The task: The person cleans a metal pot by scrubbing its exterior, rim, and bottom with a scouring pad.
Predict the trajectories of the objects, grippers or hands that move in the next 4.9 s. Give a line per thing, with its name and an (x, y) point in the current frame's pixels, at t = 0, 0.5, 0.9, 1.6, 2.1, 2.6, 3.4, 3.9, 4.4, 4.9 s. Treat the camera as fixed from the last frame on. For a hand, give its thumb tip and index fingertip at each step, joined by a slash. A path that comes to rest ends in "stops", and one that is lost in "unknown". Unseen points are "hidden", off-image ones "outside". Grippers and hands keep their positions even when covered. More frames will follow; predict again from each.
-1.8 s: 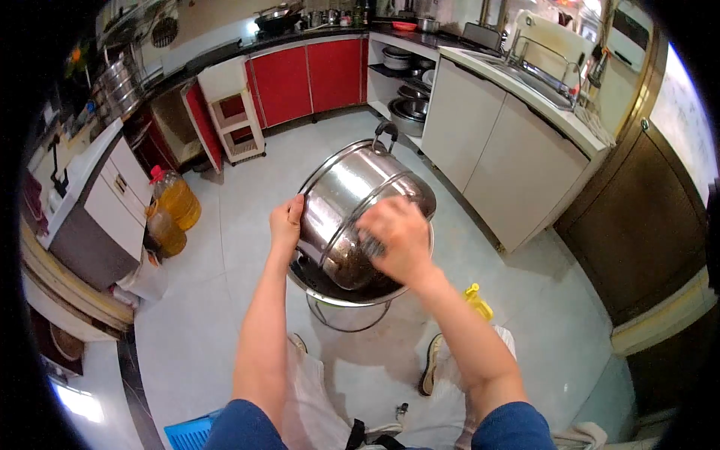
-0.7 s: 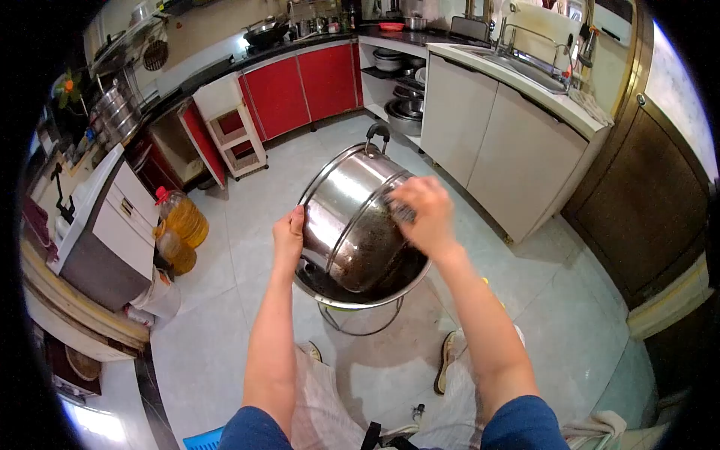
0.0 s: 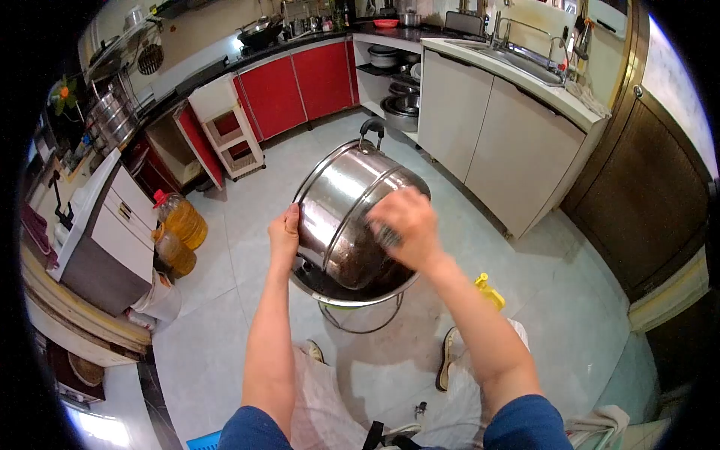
steel wool scouring pad: (387, 235) (413, 209) (396, 232) (388, 238) (376, 256) (399, 212) (366, 227) (402, 206) (408, 206) (397, 231)
right hand: (383, 225)/(378, 217) (404, 204)/(401, 195) (394, 225)/(387, 214) (390, 232)/(381, 218) (381, 249)/(367, 238) (396, 208)/(391, 197) (382, 224)/(369, 211) (400, 206)/(395, 191) (397, 199)/(402, 193) (388, 221)/(395, 215)

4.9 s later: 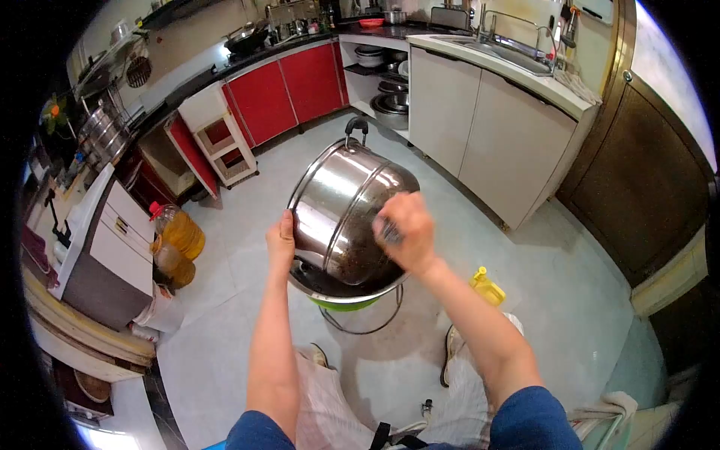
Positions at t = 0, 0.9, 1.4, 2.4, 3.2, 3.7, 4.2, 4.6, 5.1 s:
steel wool scouring pad: (389, 232) (400, 242) (414, 217) (401, 223) (413, 209) (399, 230) (401, 234) (388, 211) (363, 253)
right hand: (381, 222)/(387, 216) (392, 239)/(399, 231) (405, 216)/(411, 209) (393, 220)/(400, 214) (405, 203)/(414, 199) (390, 229)/(398, 222) (390, 230)/(396, 224) (390, 205)/(387, 195) (371, 245)/(357, 240)

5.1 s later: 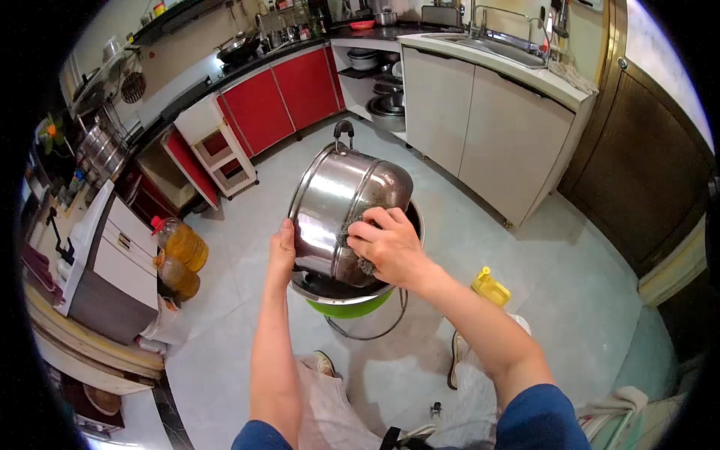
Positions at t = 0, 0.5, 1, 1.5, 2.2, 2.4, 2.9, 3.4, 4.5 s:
steel wool scouring pad: (362, 259) (361, 268) (374, 224) (368, 214) (374, 268) (386, 235) (382, 255) (353, 263) (414, 190)
right hand: (370, 251)/(355, 246) (364, 253)/(351, 249) (385, 218)/(366, 206) (379, 218)/(364, 205) (379, 260)/(362, 255) (382, 224)/(370, 216) (376, 241)/(368, 234) (374, 274)/(353, 272) (402, 185)/(404, 174)

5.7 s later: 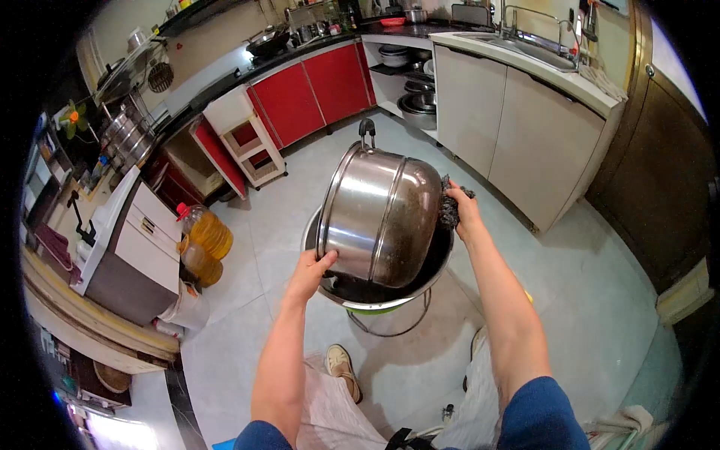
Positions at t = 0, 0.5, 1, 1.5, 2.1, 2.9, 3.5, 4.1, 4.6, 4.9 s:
stainless steel pot with black handles: (379, 217) (376, 212) (378, 217) (376, 216) (377, 214) (371, 224) (372, 221) (368, 221) stops
steel wool scouring pad: (449, 208) (400, 149) (347, 198) (372, 170) (465, 213) (460, 274) (457, 276) (433, 269) (419, 279) (419, 275)
left hand: (338, 257)/(338, 261) (332, 240)/(338, 243) (336, 238)/(340, 249) (341, 246)/(343, 252) (335, 234)/(340, 243) (336, 163)/(334, 179) (309, 209)/(303, 217) (305, 212)/(303, 225) stops
right hand: (447, 190)/(444, 179) (400, 154)/(393, 140) (353, 198)/(346, 190) (375, 175)/(364, 158) (460, 199)/(465, 197) (443, 267)/(445, 257) (437, 268)/(438, 260) (431, 277)/(434, 247) (408, 288)/(417, 278) (418, 268)/(417, 257)

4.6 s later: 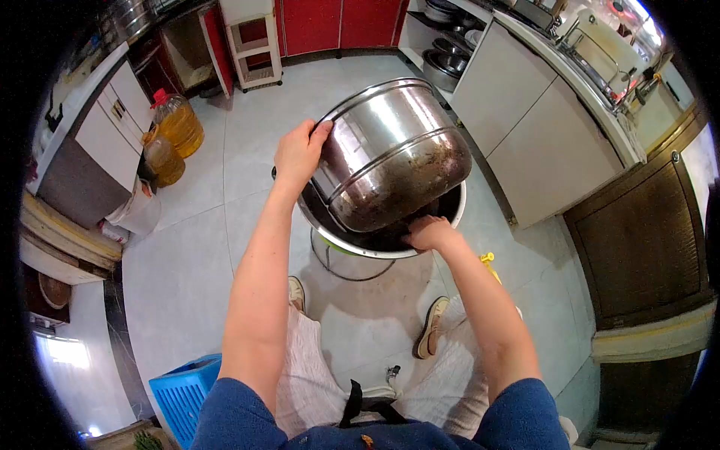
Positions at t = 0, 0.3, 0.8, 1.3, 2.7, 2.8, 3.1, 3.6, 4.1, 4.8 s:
steel wool scouring pad: (412, 233) (410, 228) (408, 221) (429, 227) (407, 181) (427, 156) (403, 167) (371, 193) (460, 158) (433, 173)
right hand: (400, 240)/(408, 231) (407, 220)/(406, 208) (394, 235)/(395, 219) (438, 221)/(433, 212) (402, 176)/(406, 155) (418, 157)/(425, 136) (398, 170)/(400, 149) (372, 198)/(368, 177) (446, 154)/(456, 140) (427, 176)/(428, 152)

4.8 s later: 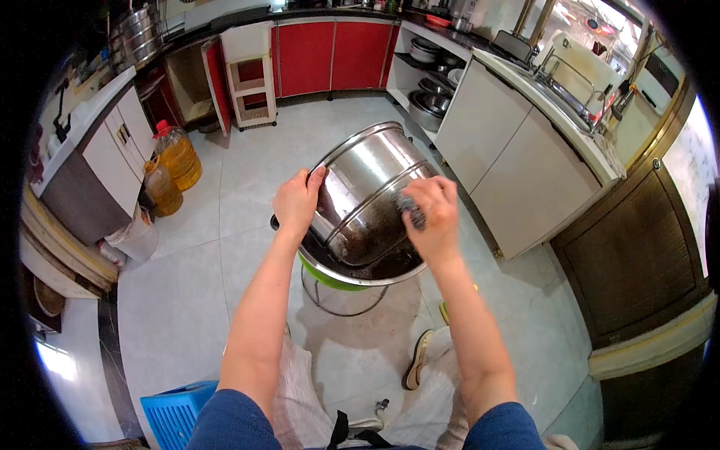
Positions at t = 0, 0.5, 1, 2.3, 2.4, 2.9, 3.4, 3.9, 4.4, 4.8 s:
steel wool scouring pad: (412, 211) (406, 211) (394, 216) (394, 216) (419, 191) (400, 195) (383, 213) (375, 203) (333, 248) (446, 174)
right hand: (406, 214)/(406, 194) (408, 213)/(404, 191) (401, 215)/(392, 197) (397, 215)/(392, 199) (417, 193)/(416, 175) (398, 194)/(395, 181) (387, 208)/(378, 197) (381, 202)/(376, 194) (336, 239)/(338, 235) (432, 171)/(439, 161)

